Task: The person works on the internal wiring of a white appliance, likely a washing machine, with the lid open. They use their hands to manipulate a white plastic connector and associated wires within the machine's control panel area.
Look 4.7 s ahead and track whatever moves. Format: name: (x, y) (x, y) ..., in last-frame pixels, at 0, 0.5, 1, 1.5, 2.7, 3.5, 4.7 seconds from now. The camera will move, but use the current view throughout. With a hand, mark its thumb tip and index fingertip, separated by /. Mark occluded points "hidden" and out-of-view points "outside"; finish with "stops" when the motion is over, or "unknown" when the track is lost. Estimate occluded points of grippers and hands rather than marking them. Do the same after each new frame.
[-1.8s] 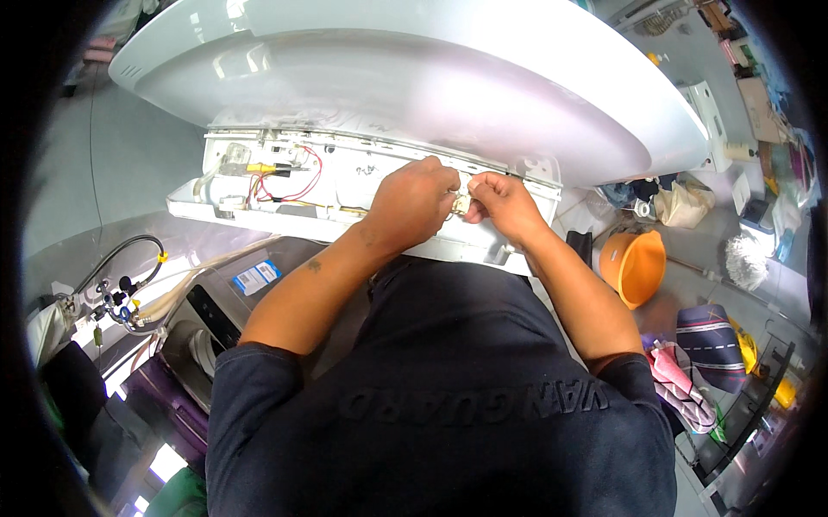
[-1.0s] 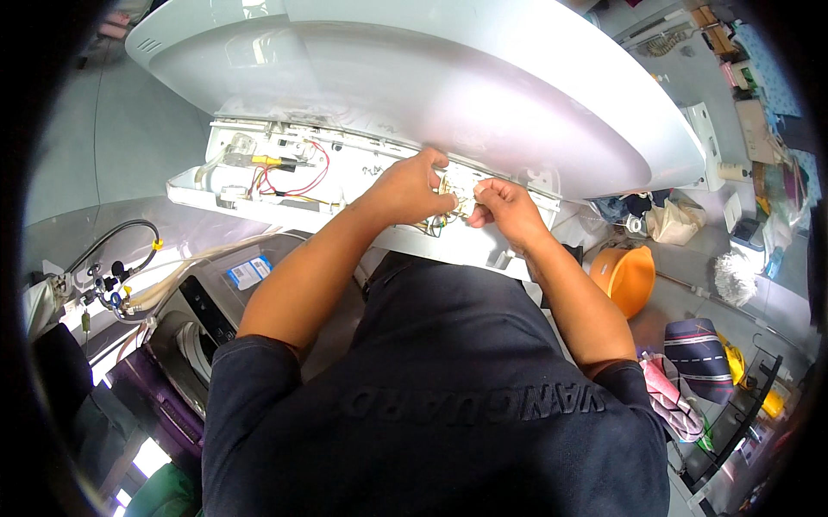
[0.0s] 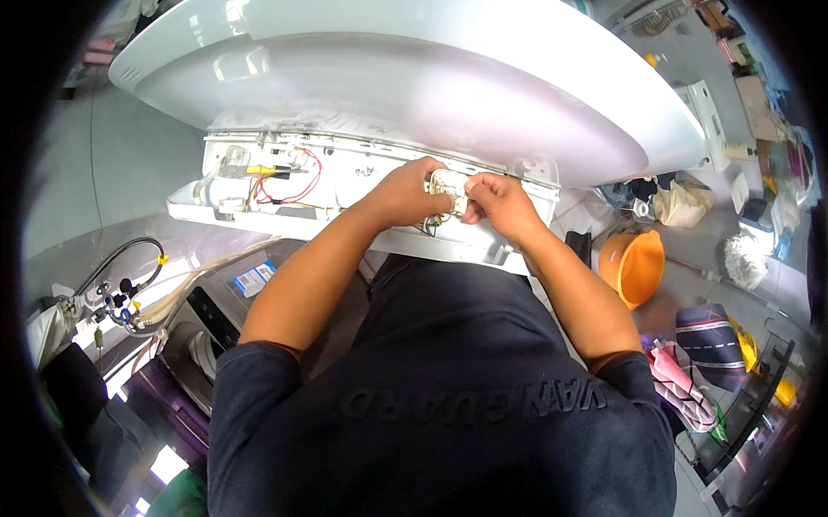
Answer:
left hand: (447, 202)/(442, 175) (449, 205)/(440, 184) (450, 204)/(446, 178) (446, 204)/(449, 173) (448, 204)/(441, 179) (446, 199)/(439, 173) (438, 195)/(430, 164)
right hand: (466, 183)/(459, 192) (464, 189)/(458, 193) (465, 187)/(458, 192) (458, 192)/(455, 190) (455, 203)/(452, 185) (462, 188)/(459, 179) (454, 199)/(459, 186)

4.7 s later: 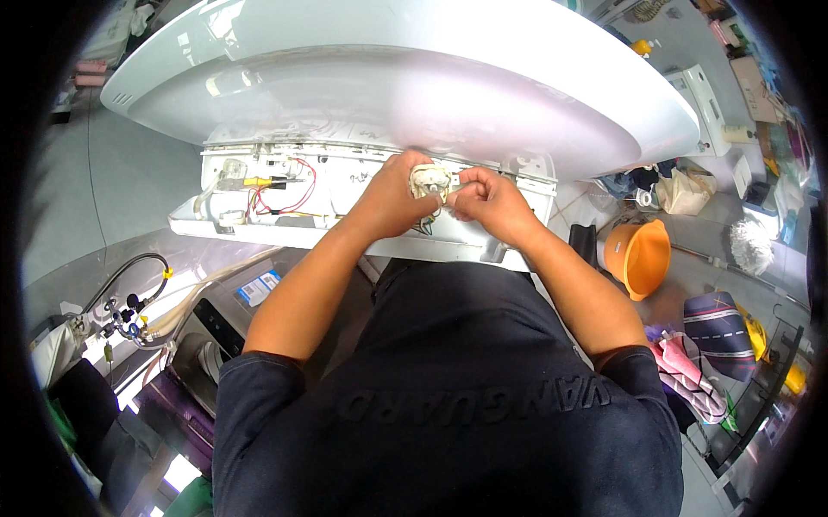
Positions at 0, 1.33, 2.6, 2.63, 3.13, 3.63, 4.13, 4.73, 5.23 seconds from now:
right hand: (449, 199)/(454, 187) (443, 193)/(450, 205) (443, 199)/(448, 208) stops

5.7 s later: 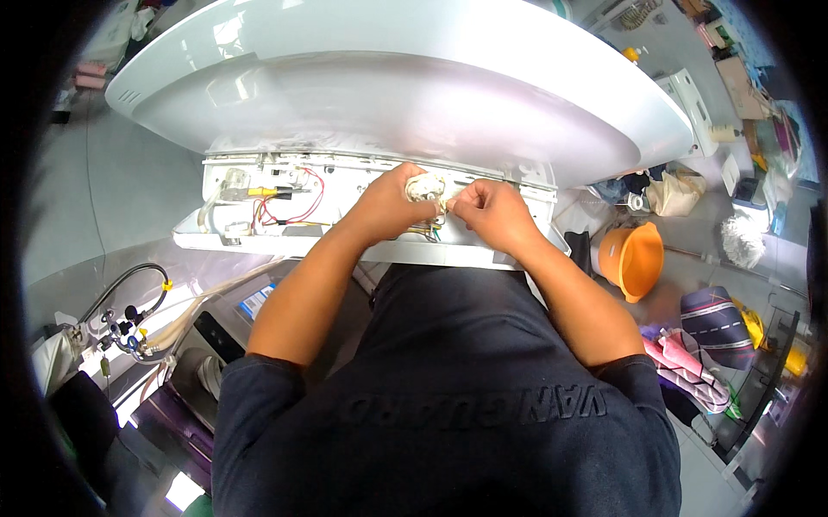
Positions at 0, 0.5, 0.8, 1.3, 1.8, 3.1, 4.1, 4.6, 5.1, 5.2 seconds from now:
left hand: (433, 210)/(426, 185) (440, 210)/(441, 190) stops

